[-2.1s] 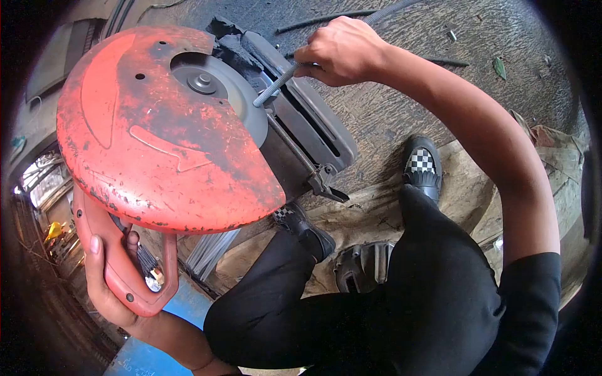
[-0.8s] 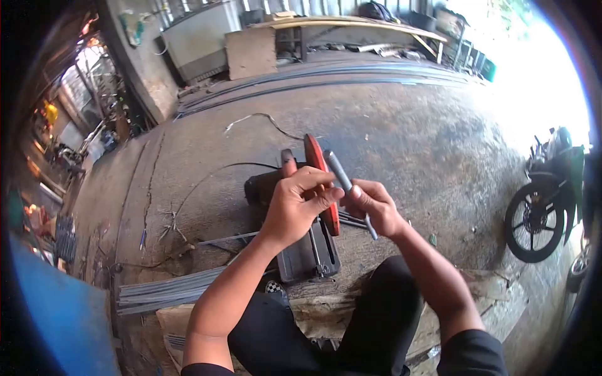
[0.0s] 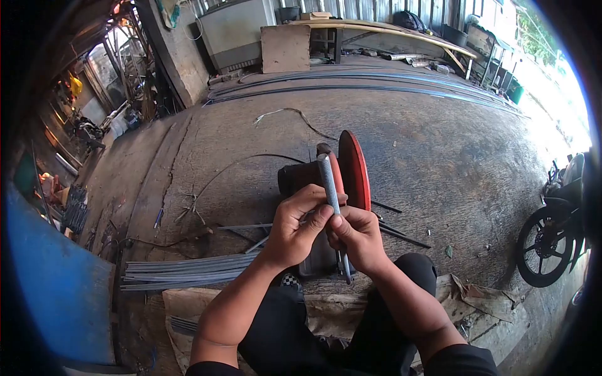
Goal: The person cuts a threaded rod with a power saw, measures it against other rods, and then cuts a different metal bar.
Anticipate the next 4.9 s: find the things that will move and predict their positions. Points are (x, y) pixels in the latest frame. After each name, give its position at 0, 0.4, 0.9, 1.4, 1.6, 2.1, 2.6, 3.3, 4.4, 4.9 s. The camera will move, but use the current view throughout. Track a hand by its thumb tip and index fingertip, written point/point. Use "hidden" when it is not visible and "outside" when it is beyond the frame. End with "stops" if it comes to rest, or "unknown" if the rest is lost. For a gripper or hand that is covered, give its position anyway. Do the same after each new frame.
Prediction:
threaded steel rod: (337, 214) (313, 196) (326, 191) (320, 192) (318, 194) (343, 182) (419, 194) (384, 236) (393, 224) (399, 219)
left hand: (331, 209)/(341, 202) (303, 182)/(315, 183) (235, 177)/(241, 177) (232, 180)/(239, 182) (231, 180)/(239, 183) (239, 180)/(251, 181) (320, 176)/(315, 174) (341, 172)/(328, 167) (335, 166)/(318, 164) (335, 166)/(319, 165)
right hand: (334, 218)/(328, 228) (339, 207)/(347, 205) (357, 195)/(340, 186) (345, 193)/(328, 199) (343, 195)/(326, 202) (366, 185)/(354, 175) (415, 186)/(409, 194) (375, 226)/(375, 237) (377, 218)/(380, 222) (380, 219)/(385, 220)

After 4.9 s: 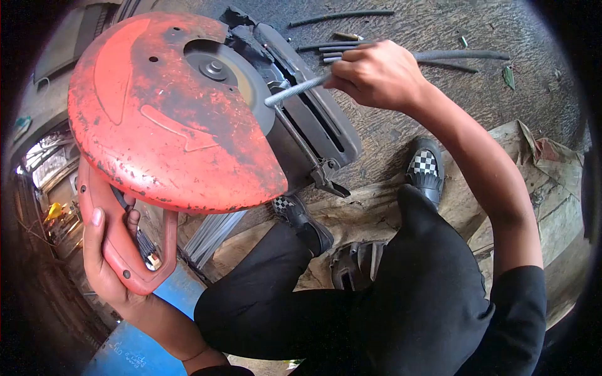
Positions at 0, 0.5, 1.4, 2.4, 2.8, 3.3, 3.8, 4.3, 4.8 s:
threaded steel rod: (386, 62) (374, 95) (353, 75) (359, 22) (367, 31) (359, 29) (359, 30) (392, 164) outside
red chop saw: (172, 117) (153, 123) (158, 126) (173, 118) (172, 118) (172, 119) (174, 117) (127, 174) (91, 248)
left hand: (92, 214)/(102, 189) (93, 214)/(101, 178) (99, 213)/(110, 182) (95, 214)/(103, 192) (98, 212)/(108, 189) (93, 213)/(103, 189) (93, 211)/(103, 186) (88, 207)/(86, 187) unknown
right hand: (332, 85)/(348, 77) (356, 90)/(361, 108) (326, 79)/(349, 86) (298, 67)/(314, 52) (312, 66)/(330, 54) (300, 68)/(319, 53) (307, 69)/(321, 55) (393, 137)/(350, 166) unknown

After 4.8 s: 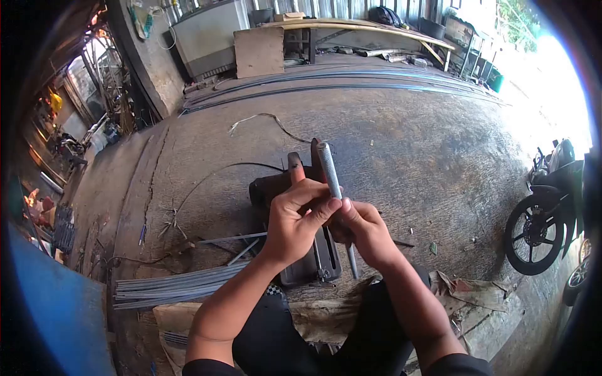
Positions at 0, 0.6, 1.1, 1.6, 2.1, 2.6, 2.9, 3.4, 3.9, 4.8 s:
threaded steel rod: (340, 209) (317, 235) (300, 242) (288, 260) (334, 239) (329, 202) (331, 206) (317, 209) (292, 204) (286, 210)
left hand: (336, 202)/(338, 194) (312, 234)/(318, 224) (267, 240)/(250, 197) (285, 254)/(281, 235) (255, 238)/(266, 224) (297, 220)/(308, 199) (307, 231)/(314, 212) (294, 234)/(303, 217) (274, 218)/(281, 214) (255, 210)/(273, 214)
right hand: (345, 198)/(327, 224) (319, 234)/(310, 252) (300, 249)/(297, 259) (300, 256)/(284, 274) (354, 218)/(344, 215) (397, 194)/(390, 186) (389, 197)/(379, 189) (372, 198)/(362, 193) (361, 208)/(361, 193) (356, 205)/(350, 201)

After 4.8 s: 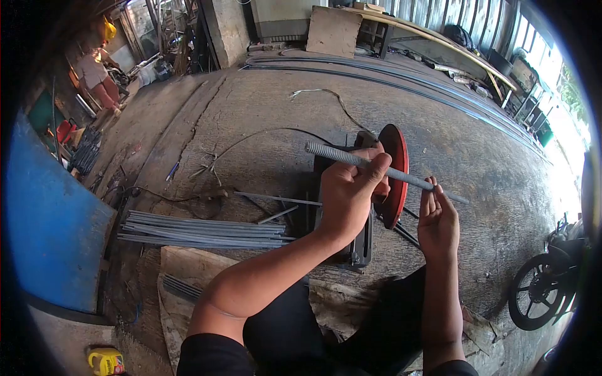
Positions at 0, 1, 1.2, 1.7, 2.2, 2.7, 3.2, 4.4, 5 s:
threaded steel rod: (388, 172) (388, 173) (387, 172) (389, 173) (391, 175) (391, 181) (391, 185) (386, 170) (415, 188)
left hand: (382, 157)/(387, 168) (395, 173)/(392, 172) (395, 170)/(390, 168) (390, 174)/(390, 169) (394, 174)/(394, 175) (401, 183)/(391, 183) (405, 190)/(389, 189) (376, 160)/(375, 159) (341, 147)/(341, 157)
right hand: (441, 191)/(435, 186) (440, 189)/(432, 186) (440, 189)/(434, 186) (440, 187)/(437, 192) (440, 186)/(435, 191) (436, 187)/(431, 195) (433, 186)/(427, 196) (437, 191)/(432, 191) (428, 187)/(419, 187)

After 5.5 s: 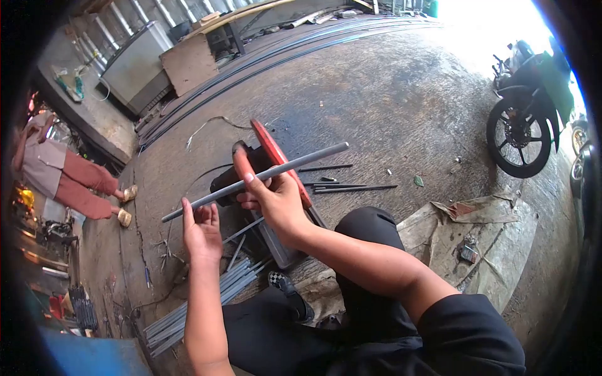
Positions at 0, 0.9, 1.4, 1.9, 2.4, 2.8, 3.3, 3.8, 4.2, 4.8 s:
threaded steel rod: (254, 180) (126, 290) (207, 341) (224, 346) (222, 344) (224, 343) (230, 346) stops
left hand: (183, 200)/(193, 207) (120, 296)/(118, 288) (209, 336)/(204, 340) (226, 344)/(220, 346) (227, 349)/(216, 350) (226, 347)/(222, 341) (230, 348)/(231, 345) stops
right hand: (247, 175)/(247, 182) (187, 265)/(178, 257) (228, 327)/(219, 324) (242, 319)/(238, 315) (239, 328)/(237, 325) (242, 325)/(241, 323) (239, 329)/(237, 327) (241, 329)/(239, 326) (243, 328)/(241, 326) (245, 327)/(244, 324)

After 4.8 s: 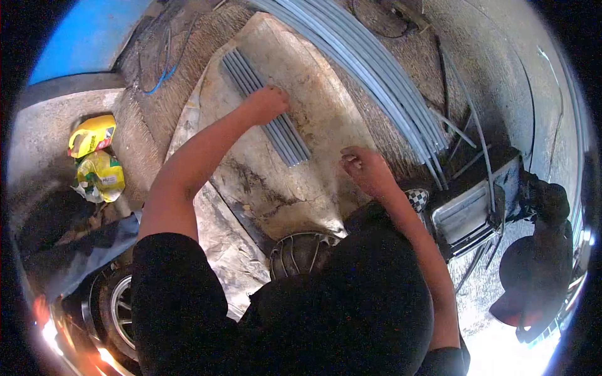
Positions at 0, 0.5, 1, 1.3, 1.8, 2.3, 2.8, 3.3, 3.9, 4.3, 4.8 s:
short metal bar: (453, 128) (453, 128) (453, 128) (458, 128) (453, 143) (346, 178) (337, 159) (336, 165) stops
left hand: (274, 109)/(278, 107) (291, 142)/(299, 135) (299, 131)/(296, 126) (288, 118)/(284, 114) (278, 109)/(271, 102) (280, 106)/(273, 98) stops
right hand: (345, 164)/(346, 155) (362, 166)/(363, 157) (423, 135)/(427, 127) (445, 129)/(448, 119) (451, 142)/(451, 127) (354, 177)/(350, 173) (343, 161)/(339, 155) stops

